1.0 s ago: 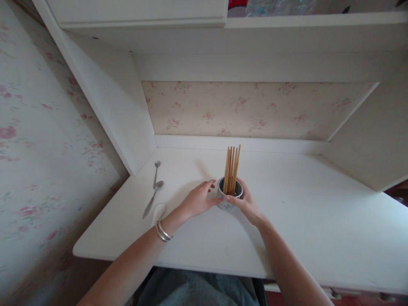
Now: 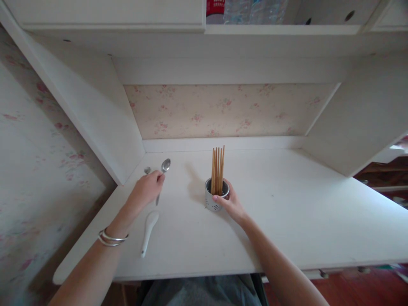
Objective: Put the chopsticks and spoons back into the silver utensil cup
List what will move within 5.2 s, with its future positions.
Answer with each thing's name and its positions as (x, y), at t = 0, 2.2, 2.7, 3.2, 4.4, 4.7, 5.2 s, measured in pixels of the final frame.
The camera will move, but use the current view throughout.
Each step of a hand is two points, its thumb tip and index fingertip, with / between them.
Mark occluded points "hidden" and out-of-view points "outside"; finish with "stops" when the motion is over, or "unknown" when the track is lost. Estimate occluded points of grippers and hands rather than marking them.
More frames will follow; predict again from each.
oval metal spoon: (162, 178) (205, 177) (205, 177) hidden (210, 178) stops
long round-bowled metal spoon: (147, 172) (141, 177) (157, 171) (191, 159) (228, 172) stops
left hand: (165, 177)/(164, 181) (225, 204)/(218, 187) (225, 204)/(218, 188) unknown
right hand: (214, 196)/(218, 179) (139, 180)/(144, 178) unknown

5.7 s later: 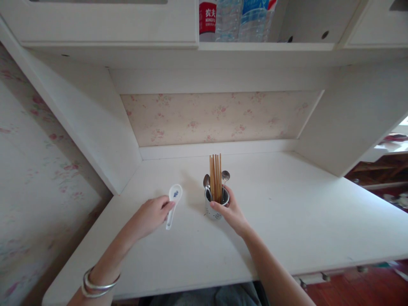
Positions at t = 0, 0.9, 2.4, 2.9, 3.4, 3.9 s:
silver utensil cup: (216, 205) (218, 204) hidden hidden (262, 174) (262, 174)
oval metal spoon: (207, 184) (209, 180) hidden hidden (262, 157) (262, 157)
long round-bowled metal spoon: (225, 178) (227, 177) hidden hidden (279, 159) (279, 159)
white ceramic spoon: (173, 203) (216, 193) hidden hidden (261, 165) (261, 165)
bunch of wooden chopsticks: (215, 178) (218, 170) hidden hidden (273, 155) (273, 155)
left hand: (175, 202)/(172, 212) (216, 190)/(214, 190) (199, 202)/(201, 203) (200, 202)/(201, 203) (200, 204)/(202, 204) (198, 206)/(202, 204)

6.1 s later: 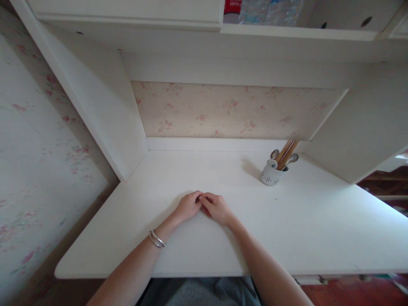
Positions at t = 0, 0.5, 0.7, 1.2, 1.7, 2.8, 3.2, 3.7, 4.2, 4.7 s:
left hand: (201, 200)/(206, 198) (201, 200)/(206, 199) (201, 200)/(206, 199) (201, 200)/(207, 199) (201, 200)/(206, 199) (201, 199)/(206, 198) (201, 199)/(206, 198) (203, 192)/(205, 192) (199, 188)/(198, 187) (199, 189)/(199, 188)
right hand: (201, 198)/(200, 205) (201, 198)/(200, 206) (201, 198)/(200, 206) (201, 198)/(199, 205) (201, 198)/(199, 205) (202, 197)/(199, 204) (201, 197)/(199, 204) (214, 184)/(209, 191) stops

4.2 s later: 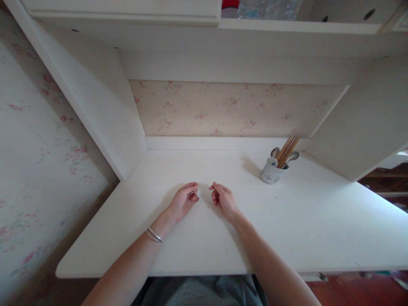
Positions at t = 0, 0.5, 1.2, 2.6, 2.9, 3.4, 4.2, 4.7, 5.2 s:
silver utensil cup: (273, 172) (273, 172) (273, 172) (252, 173) (220, 195) (221, 201) (223, 202) (220, 203) (215, 190)
oval metal spoon: (275, 153) (275, 153) (275, 153) (245, 154) hidden hidden hidden hidden hidden
long round-bowled metal spoon: (293, 156) (293, 156) (293, 156) (261, 153) hidden hidden hidden hidden hidden
white ceramic spoon: (273, 162) (273, 162) (273, 162) (250, 163) (213, 170) (199, 180) (178, 167) (170, 162) (170, 162)
bunch of wooden chopsticks: (287, 151) (287, 151) (287, 151) (254, 150) (204, 168) (193, 177) (174, 161) (167, 154) (157, 164)
left hand: (198, 187)/(198, 186) (199, 188)/(199, 187) (197, 185)/(198, 189) (216, 181)/(214, 171) (203, 164)/(217, 170) (200, 169)/(198, 175) unknown
right hand: (214, 183)/(210, 190) (212, 184)/(209, 191) (212, 184)/(208, 192) (244, 173)/(252, 167) (221, 183)/(213, 188) (223, 185)/(207, 199) (225, 190)/(211, 202) (222, 192)/(210, 204) (216, 187)/(211, 185)

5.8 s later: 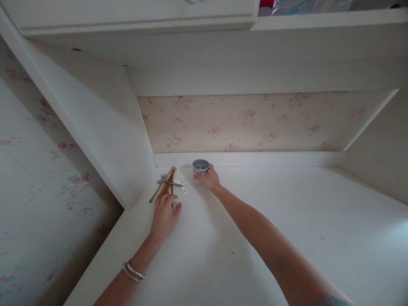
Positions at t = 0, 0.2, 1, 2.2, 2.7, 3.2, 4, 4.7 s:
silver utensil cup: (201, 171) (193, 168) stops
long round-bowled metal spoon: (163, 178) (163, 178) (163, 178) (163, 178) (163, 178) (163, 186) (165, 204) (165, 206)
white ceramic spoon: (180, 184) (180, 184) (180, 184) (180, 184) (181, 186) (183, 187) (182, 251) (178, 249)
bunch of wooden chopsticks: (166, 185) (166, 185) (166, 185) (166, 185) (166, 185) (170, 182) (168, 235) (167, 228)
left hand: (179, 202)/(178, 197) (185, 210)/(187, 209) (200, 216)/(196, 225) (237, 244)/(227, 254) (196, 195)/(195, 193) (183, 183)/(178, 177) (183, 237)/(180, 221) (178, 230)/(175, 219)
right hand: (195, 175)/(205, 165) (187, 173)/(197, 163) (234, 253)/(246, 272) (245, 241)/(255, 260) (242, 244)/(252, 263) (240, 244)/(250, 262) (235, 238)/(244, 255) (191, 171)/(192, 169)

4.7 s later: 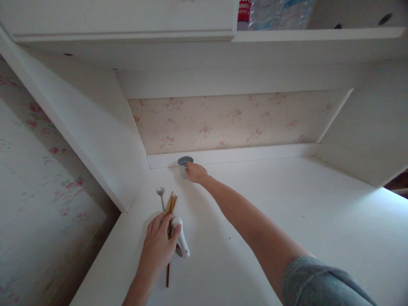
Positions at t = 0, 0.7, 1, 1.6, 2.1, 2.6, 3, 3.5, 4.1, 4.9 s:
silver utensil cup: (186, 167) (233, 210) (237, 215) stops
white ceramic spoon: (181, 236) (200, 256) (200, 256) (200, 256) (200, 256) (200, 256) (200, 256) (200, 256) hidden hidden
bunch of wooden chopsticks: (169, 219) (178, 248) (178, 248) (178, 248) (181, 257) (186, 260) (206, 268) stops
single wooden chopstick: hidden hidden hidden hidden hidden hidden (170, 218) (204, 170) (231, 181) (239, 186)
left hand: (178, 225)/(174, 215) (176, 223)/(174, 218) (171, 221)/(172, 220) (160, 223)/(158, 232) (174, 223)/(174, 220) (169, 223)/(166, 228) (174, 223)/(170, 233) (210, 177)/(208, 177) (237, 190)/(236, 191) (237, 193)/(232, 186)
right hand: (186, 170)/(187, 167) (245, 212)/(242, 210) (249, 225)/(242, 220) (253, 234)/(253, 233) (247, 237)/(245, 237) (245, 239)/(241, 240) (247, 238)/(243, 239) (248, 237)/(244, 238) (250, 238)/(245, 239) (247, 240)/(244, 241)

